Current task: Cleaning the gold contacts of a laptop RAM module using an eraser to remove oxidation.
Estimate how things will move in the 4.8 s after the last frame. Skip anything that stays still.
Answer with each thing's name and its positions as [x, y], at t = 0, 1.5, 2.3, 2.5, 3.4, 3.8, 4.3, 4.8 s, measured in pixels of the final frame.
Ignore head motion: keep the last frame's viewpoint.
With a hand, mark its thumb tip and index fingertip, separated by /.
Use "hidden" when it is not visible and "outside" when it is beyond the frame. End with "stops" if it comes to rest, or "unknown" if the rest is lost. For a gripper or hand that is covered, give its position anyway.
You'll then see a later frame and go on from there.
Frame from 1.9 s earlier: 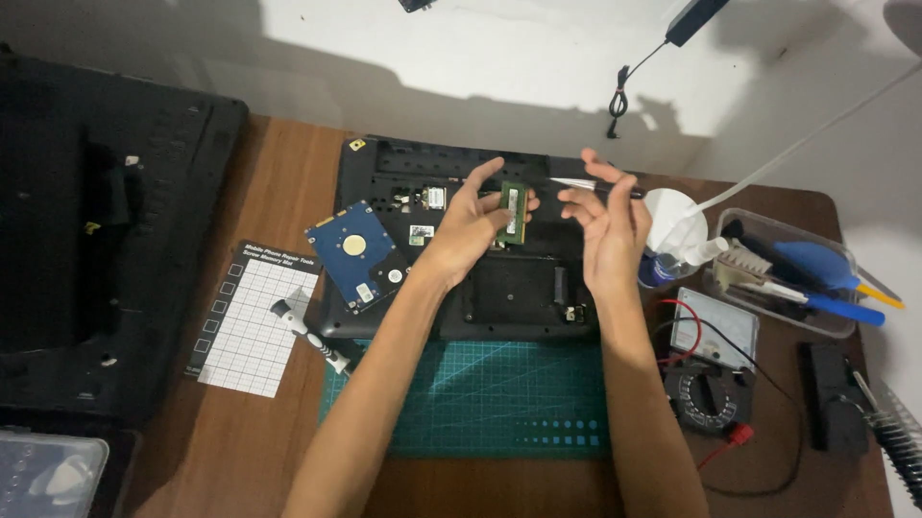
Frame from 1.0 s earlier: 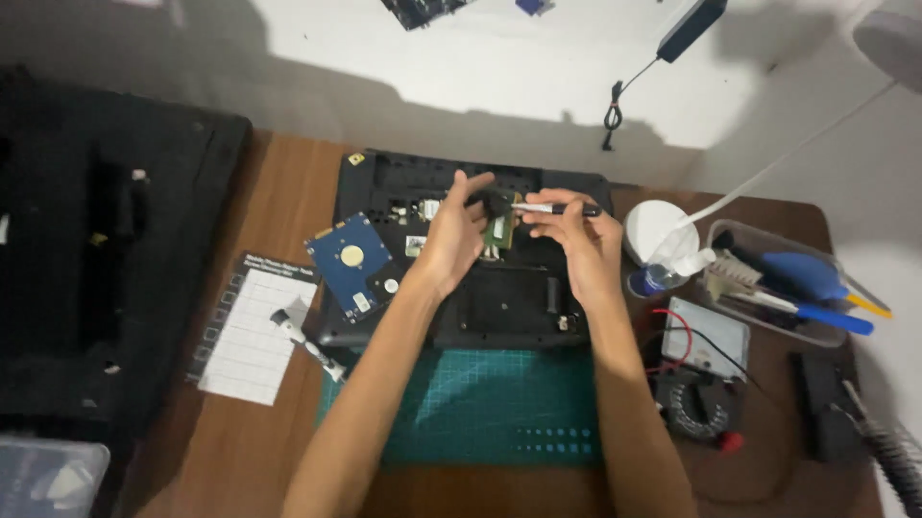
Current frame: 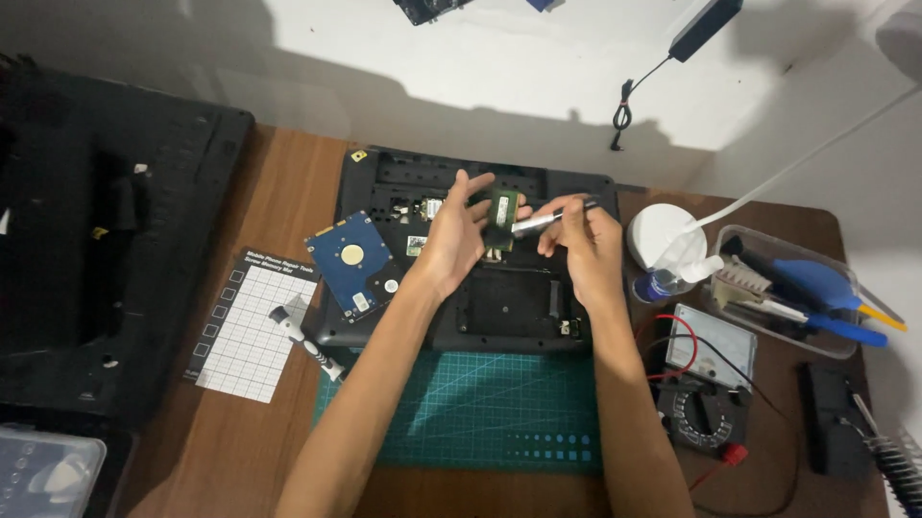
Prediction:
black-handled brush with silver ferrule: [545, 220] [564, 216] [562, 215] [562, 216] [560, 215] [562, 206] [544, 216] [548, 210]
left hand: [462, 165]/[494, 170] [483, 176]/[508, 179] [488, 178]/[512, 181] [495, 181]/[515, 183] stops
right hand: [573, 199]/[543, 213] [594, 198]/[565, 197] [589, 195]/[561, 203] [594, 191]/[560, 204] [584, 195]/[560, 208] [585, 189]/[560, 197] [560, 200]/[547, 206] [568, 196]/[553, 201]

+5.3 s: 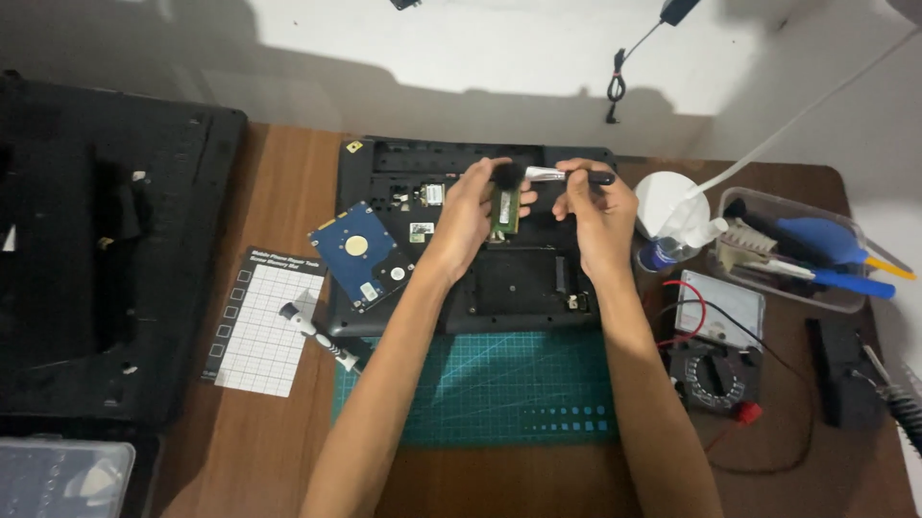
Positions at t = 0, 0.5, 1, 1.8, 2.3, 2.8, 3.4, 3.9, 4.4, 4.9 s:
black-handled brush with silver ferrule: [556, 176] [550, 178] [558, 165] [591, 163] [576, 202] [591, 187] [600, 172] [587, 202] [574, 199] [575, 198]
left hand: [489, 162]/[514, 158] [487, 162]/[509, 156] [501, 198]/[504, 157] [516, 177]/[514, 166] [508, 179]/[507, 175] [507, 182]/[509, 177] [513, 186]/[513, 181] [517, 184]/[529, 161] [503, 182]/[530, 156] [513, 207]/[521, 161]
right hand: [579, 165]/[560, 172] [570, 167]/[556, 170] [575, 164]/[563, 157] [618, 160]/[597, 158] [587, 174]/[576, 188] [610, 159]/[598, 180] [634, 158]/[608, 169] [600, 161]/[585, 195] [587, 162]/[576, 192] [600, 163]/[573, 190]

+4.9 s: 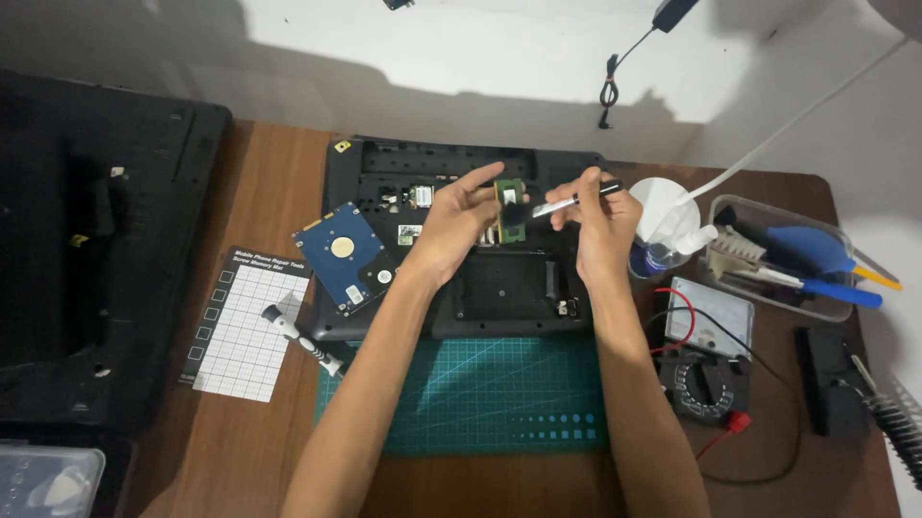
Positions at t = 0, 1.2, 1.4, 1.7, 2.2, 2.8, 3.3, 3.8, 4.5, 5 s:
green laptop RAM module: [510, 210] [514, 210] [512, 208] [512, 210] [505, 211] [506, 212] [509, 213] [519, 212] [515, 201] [508, 190]
black-handled brush with silver ferrule: [565, 203] [578, 201] [575, 197] [574, 200] [565, 201] [561, 189] [572, 199] [563, 199] [585, 208] [604, 207]
left hand: [503, 211]/[511, 165] [502, 222]/[507, 162] [498, 223]/[503, 164] [499, 221]/[502, 162] [497, 191]/[511, 161] [491, 200]/[503, 164] [503, 216]/[494, 160] [519, 210]/[514, 173] [514, 201]/[513, 182] [506, 191]/[510, 179]
right hand: [591, 168]/[563, 195] [613, 170]/[577, 195] [610, 169]/[574, 192] [607, 169]/[570, 195] [593, 168]/[562, 195] [596, 168]/[561, 182] [553, 184]/[572, 193] [535, 196]/[534, 181] [545, 179]/[544, 197] [559, 170]/[587, 195]

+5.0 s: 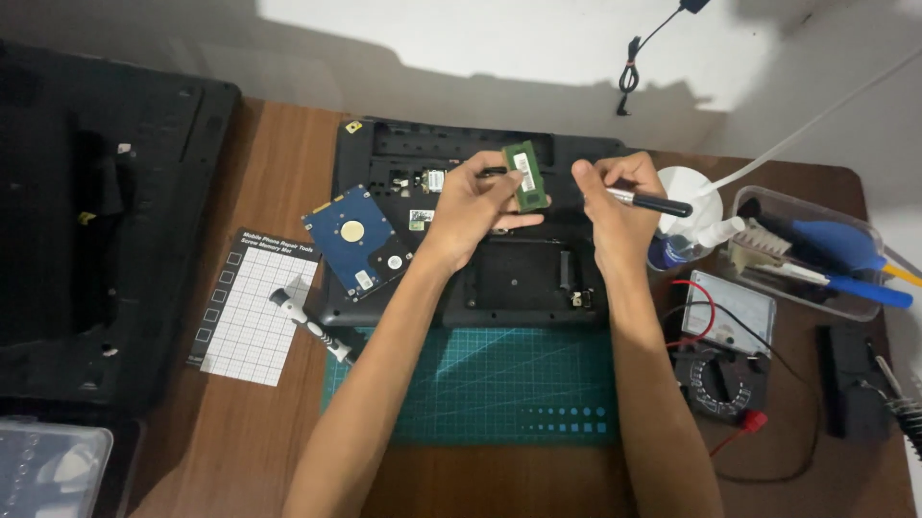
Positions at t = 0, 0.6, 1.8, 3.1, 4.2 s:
black-handled brush with silver ferrule: [625, 196] [595, 182] [593, 158] [595, 181] [581, 190]
left hand: [524, 176]/[527, 164] [546, 222]/[526, 150] [549, 234]/[534, 156] [539, 228]/[530, 149] [512, 207]/[533, 155]
right hand: [580, 156]/[608, 183] [595, 151]/[607, 180] [646, 147]/[617, 150] [596, 153]/[592, 163] [652, 171]/[579, 183]

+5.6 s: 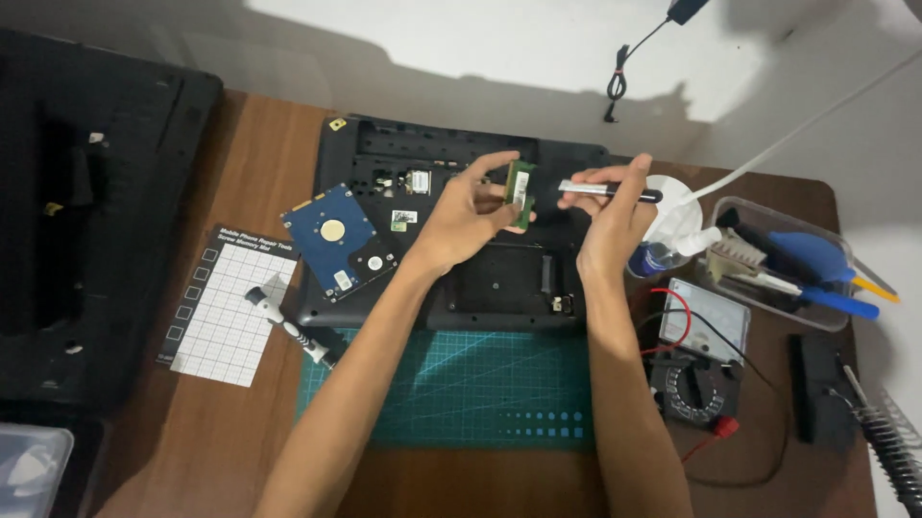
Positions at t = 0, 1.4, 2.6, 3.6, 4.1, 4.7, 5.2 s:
black-handled brush with silver ferrule: [596, 189] [577, 195] [593, 196] stops
left hand: [527, 216]/[528, 157] [529, 211]/[526, 153] [534, 219]/[532, 172] [532, 223]/[533, 184] [530, 225]/[535, 188] [529, 224]/[533, 172] [533, 229]/[535, 175]
right hand: [644, 161]/[588, 183] [552, 172]/[556, 176] [592, 156]/[568, 184] [636, 171]/[563, 206] [618, 162]/[590, 177] [598, 169]/[593, 168] [590, 175]/[589, 167]

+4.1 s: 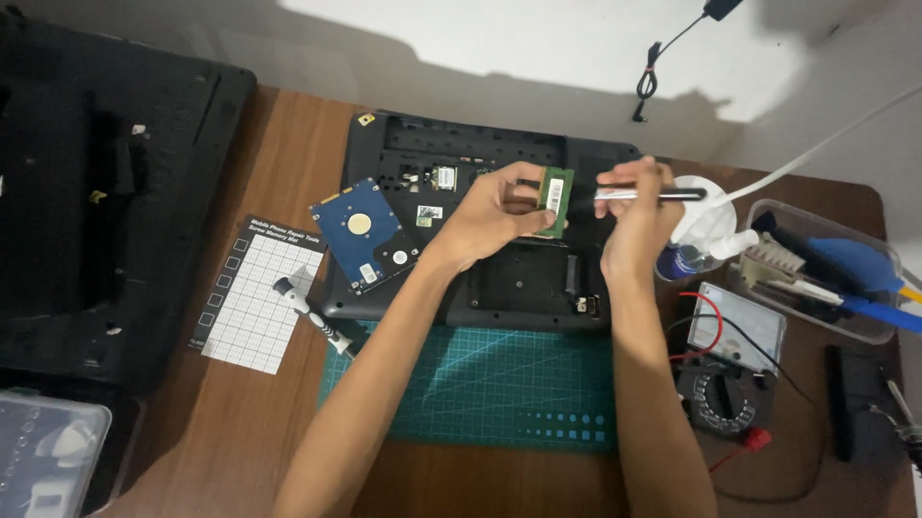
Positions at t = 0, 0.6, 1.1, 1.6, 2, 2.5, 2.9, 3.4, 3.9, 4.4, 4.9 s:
black-handled brush with silver ferrule: [632, 193] [633, 193] [629, 193] [625, 192] [611, 193] [610, 190] [615, 198] [610, 182] [605, 177] [611, 184] [611, 193]
left hand: [557, 222]/[562, 184] [555, 221]/[561, 168] [559, 226]/[563, 171] [559, 225]/[561, 173] [560, 223]/[561, 175] [559, 226]/[555, 164] [557, 214]/[557, 160] [553, 212]/[547, 148] [557, 215]/[557, 154] stops
right hand: [650, 159]/[619, 174] [629, 166]/[623, 165] [620, 172]/[619, 164] [589, 165]/[611, 178] [589, 166]/[592, 183] [587, 162]/[598, 164] [629, 159]/[603, 188] [597, 169]/[601, 165] [614, 160]/[597, 159] [616, 159]/[602, 171] [625, 167]/[611, 184]

